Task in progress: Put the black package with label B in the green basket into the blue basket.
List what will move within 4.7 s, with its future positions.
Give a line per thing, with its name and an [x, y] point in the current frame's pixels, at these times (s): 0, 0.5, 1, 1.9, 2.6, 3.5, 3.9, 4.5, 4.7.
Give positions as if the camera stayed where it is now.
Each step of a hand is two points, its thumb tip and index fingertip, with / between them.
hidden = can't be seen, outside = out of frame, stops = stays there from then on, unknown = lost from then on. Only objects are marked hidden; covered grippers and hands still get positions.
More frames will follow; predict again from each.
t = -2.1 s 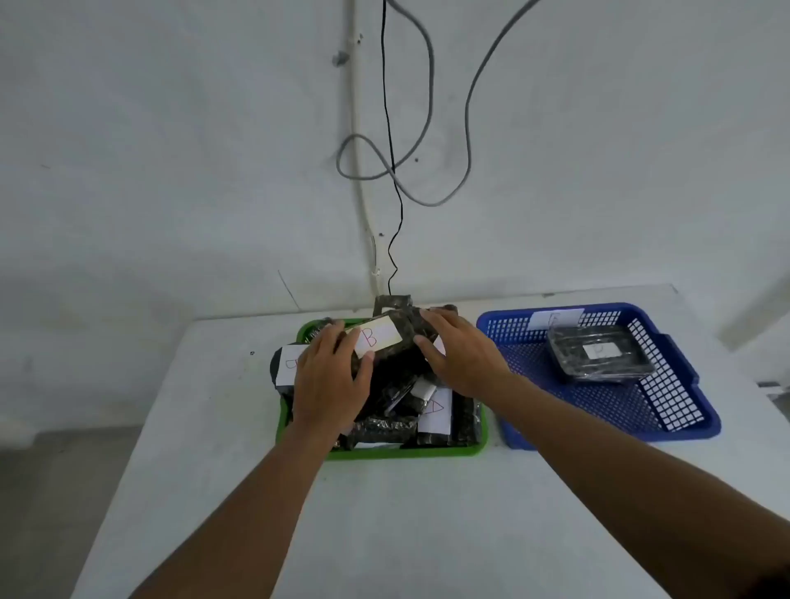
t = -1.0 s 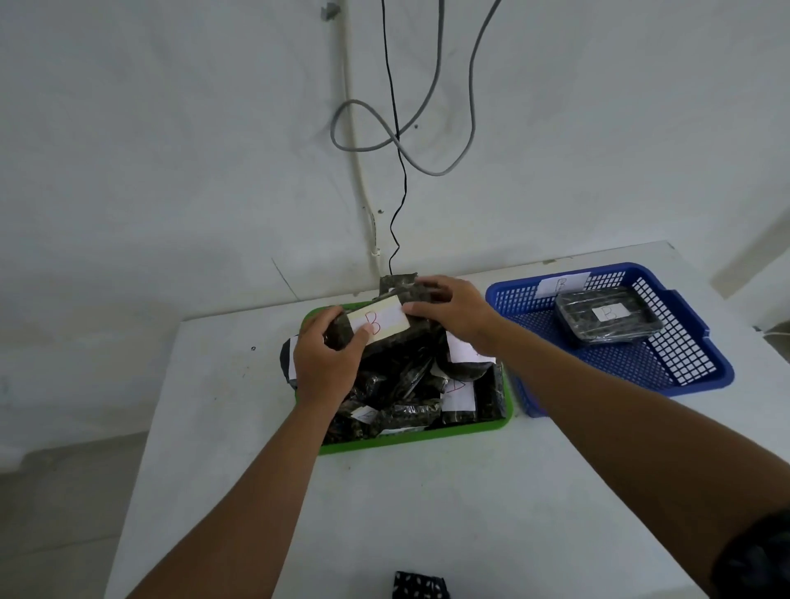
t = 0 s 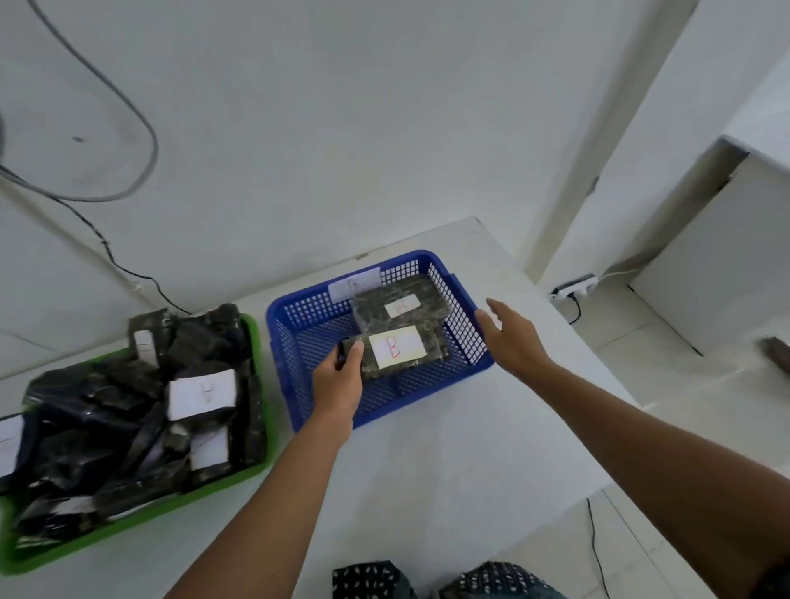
long black package with yellow-edged B label: [395, 348] [427, 364] [432, 358] stops
small cube-shaped black package labeled B: [194, 342] [194, 342] [194, 342] [194, 342] [191, 347] [177, 343] [270, 317] [330, 333] [337, 333]
round black package labeled A: [202, 395] [202, 395] [202, 395] [193, 397] [203, 427] stops
left hand: [359, 344]/[364, 348] [400, 364]/[398, 380] [400, 350]/[392, 367] [129, 433]/[109, 406] [145, 377]/[139, 357] [153, 333]/[166, 333] [243, 318]/[239, 320] [323, 321]/[307, 317] [330, 320]/[325, 315]
right hand: [478, 310]/[485, 304] [478, 320]/[470, 330] [474, 320]/[472, 318] [187, 395]/[197, 352] [183, 336]/[211, 322] [181, 320]/[193, 312] [274, 307]/[285, 290] [421, 279]/[431, 260] [433, 275]/[443, 262]

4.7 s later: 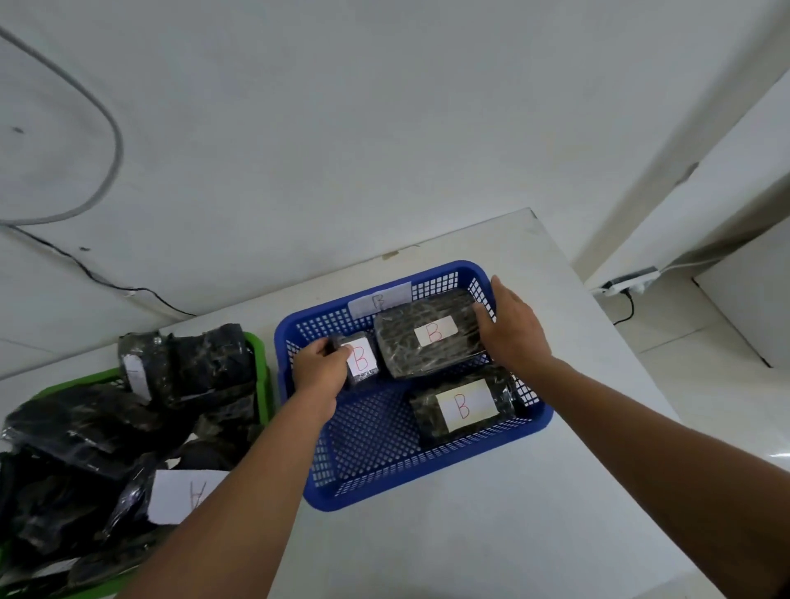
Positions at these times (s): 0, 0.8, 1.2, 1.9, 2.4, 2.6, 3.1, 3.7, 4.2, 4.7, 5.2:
slim black package labeled B: hidden hidden hidden [110, 421] [116, 390] [54, 418] [129, 395] [385, 381] [349, 399] [329, 390] [326, 377]
left hand: [349, 345]/[344, 338] [351, 326]/[337, 325] [218, 360]/[203, 342] [1, 477]/outside outside outside [47, 411]/[51, 405] [309, 422]/[304, 414] [298, 438]/[301, 427] [300, 436]/[308, 445] [302, 438]/[310, 438]
right hand: [478, 300]/[490, 280] [480, 296]/[485, 286] [323, 335]/[331, 299] [83, 455]/[96, 400] [98, 406]/[112, 385] [30, 408]/[34, 404] [123, 390]/[151, 376] [394, 371]/[405, 358] [363, 396]/[367, 383] [341, 406]/[349, 406] [342, 399]/[347, 385]

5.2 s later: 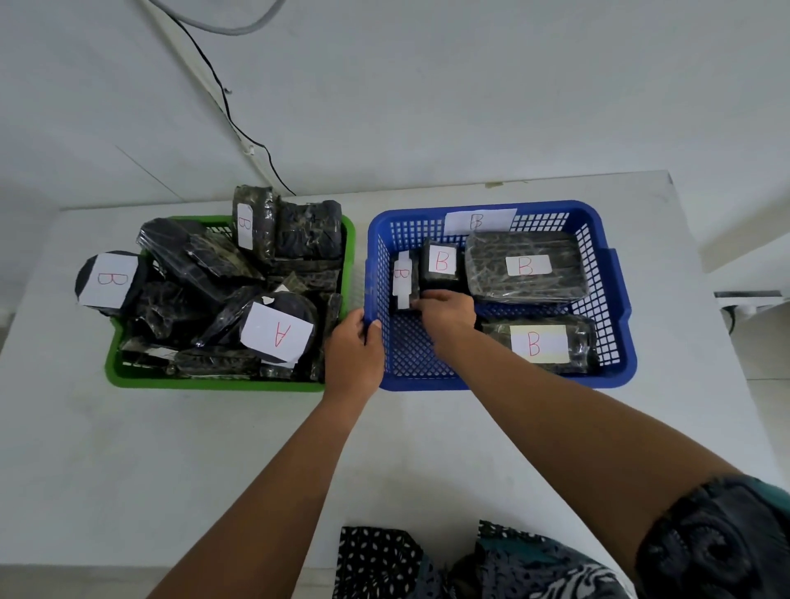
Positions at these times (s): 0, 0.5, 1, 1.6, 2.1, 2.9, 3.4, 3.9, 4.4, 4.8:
small black package with yellow B label: [225, 256] [225, 256] [206, 248] [219, 220] [358, 239] [436, 341] [427, 352] stops
large flat black package labeled B: [185, 261] [185, 261] [185, 261] [185, 261] [185, 261] [185, 261] [185, 261] [185, 261] [185, 261] [164, 251]
left hand: [374, 321]/[379, 325] [325, 248]/[332, 236] [159, 251]/[164, 231] [150, 199]/[159, 184] [301, 238]/[299, 232] [373, 332]/[377, 352] [375, 332]/[379, 354] [370, 329]/[372, 345] [180, 235]/[188, 227] [134, 249]/[140, 226]
right hand: [413, 305]/[420, 295] [413, 252]/[418, 233] [187, 262]/[210, 242] [227, 212]/[205, 204] [364, 236]/[384, 220] [449, 330]/[444, 307] [444, 339]/[450, 332] [436, 313]/[434, 285] [286, 240]/[291, 219] [165, 272]/[194, 250]

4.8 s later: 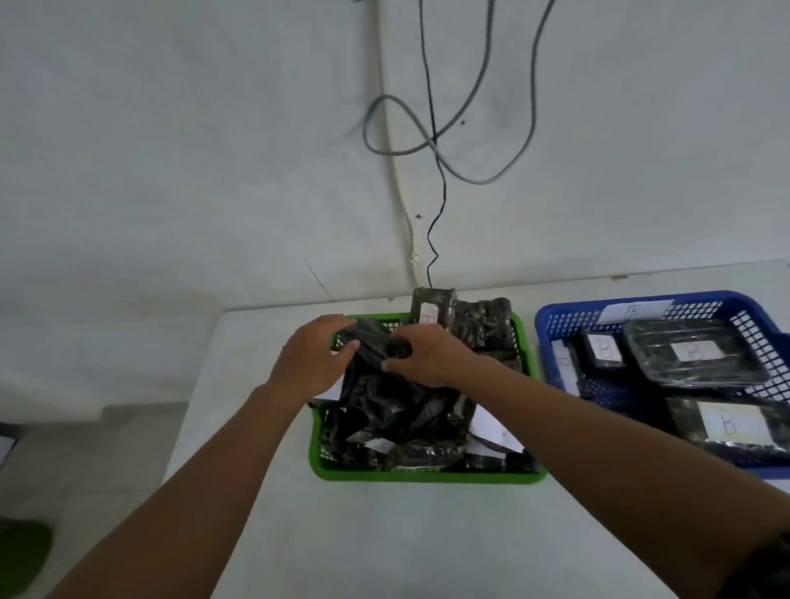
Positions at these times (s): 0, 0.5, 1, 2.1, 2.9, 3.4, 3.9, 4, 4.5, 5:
large flat black package labeled B: [372, 346] [386, 338] [413, 303] [720, 375] [591, 400] [609, 399] [607, 389] [632, 369] [657, 337] [687, 324]
left hand: [356, 344]/[354, 324] [373, 339]/[377, 309] [375, 278]/[374, 271] [629, 387]/[596, 369] [565, 400]/[548, 369] [566, 399]/[549, 368] [564, 399]/[548, 368] [567, 399]/[552, 362] [563, 378]/[540, 350] [572, 371]/[558, 353]
right hand: [382, 364]/[392, 344] [401, 358]/[397, 328] [432, 288]/[438, 278] [780, 378]/outside [629, 425]/[620, 391] [646, 418]/[639, 378] [642, 402]/[641, 372] [676, 372]/[669, 346] [669, 368]/[661, 332] [688, 352]/[683, 320]

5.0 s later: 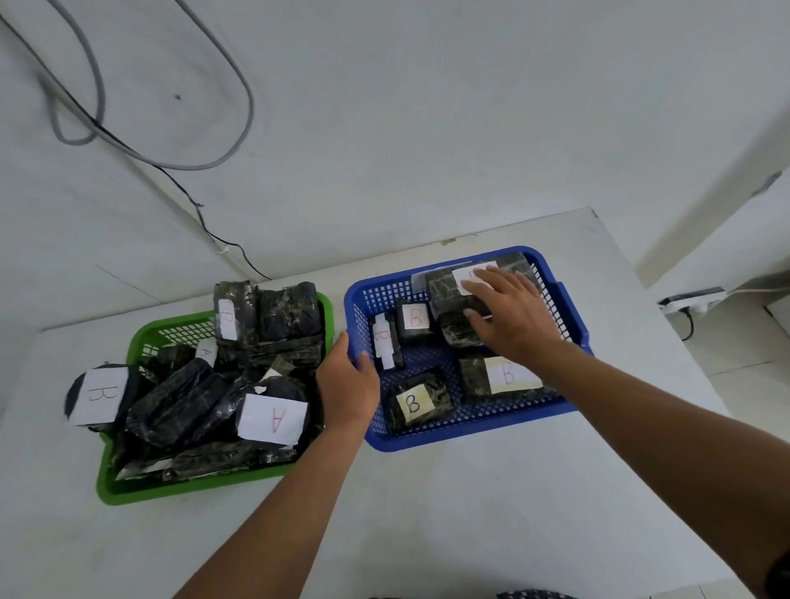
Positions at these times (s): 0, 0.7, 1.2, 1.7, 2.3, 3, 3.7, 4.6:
medium black package with wide B label: [289, 311] [289, 311] [283, 316] [296, 306] [411, 327] [522, 377] [533, 374] [533, 374]
left hand: [359, 350]/[354, 332] [225, 314]/[222, 286] [241, 307]/[236, 276] [275, 283]/[277, 290] [384, 313]/[384, 310] [499, 368]/[488, 363] [485, 352]/[460, 334] [211, 320]/[205, 301]
right hand: [470, 314]/[468, 283] [277, 298]/[284, 265] [287, 311]/[290, 292] [276, 330]/[281, 288] [427, 319]/[442, 298] [586, 338]/[564, 348] [579, 330]/[579, 321] [246, 286]/[270, 265]

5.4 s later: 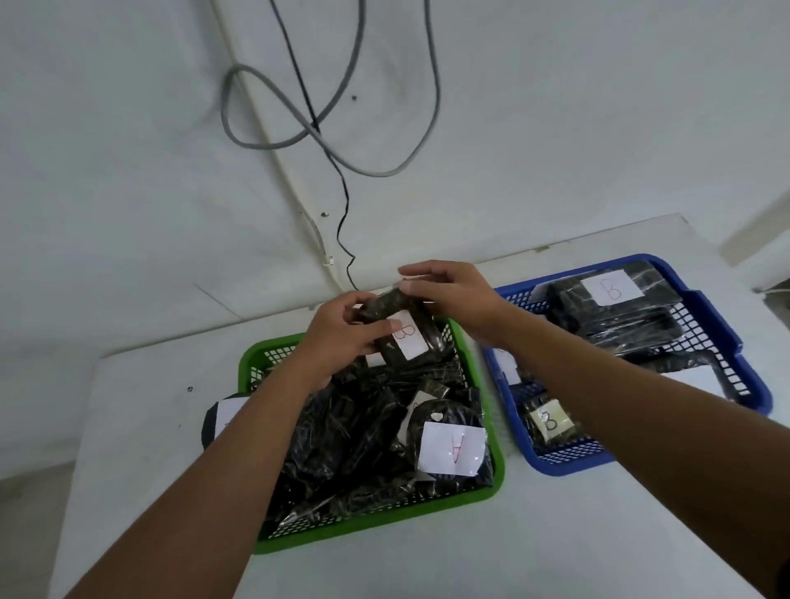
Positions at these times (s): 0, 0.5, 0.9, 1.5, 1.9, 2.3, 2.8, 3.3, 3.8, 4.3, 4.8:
black package with narrow white B label: [404, 331] [498, 317] [633, 342] [695, 378] [698, 381] stops
round black package labeled A: [451, 445] [451, 445] [451, 445] [451, 445] [451, 445] [451, 445] [444, 454] [444, 375] [361, 359] [373, 343] [376, 359]
small narrow black package with cream B label: [421, 403] [421, 403] [421, 403] [421, 403] [421, 403] [421, 403] [421, 403] [421, 403] [421, 403] [430, 379] [547, 359]
left hand: [399, 322]/[384, 303] [492, 309]/[475, 307] [648, 343]/[616, 336] [706, 380]/[675, 371] [704, 378]/[664, 368] [538, 336]/[515, 312] [414, 403]/[410, 393] [417, 378]/[409, 366] [342, 347]/[342, 326] [387, 333]/[379, 320] [547, 373]/[534, 364]
right hand: [402, 289]/[399, 275] [547, 309]/[533, 286] [739, 328]/[727, 318] [757, 368]/[730, 364] [756, 366]/[726, 360] [661, 311]/[650, 283] [447, 438]/[434, 391] [454, 372]/[456, 341] [413, 366]/[412, 345] [442, 352]/[435, 332] [558, 341]/[554, 325]

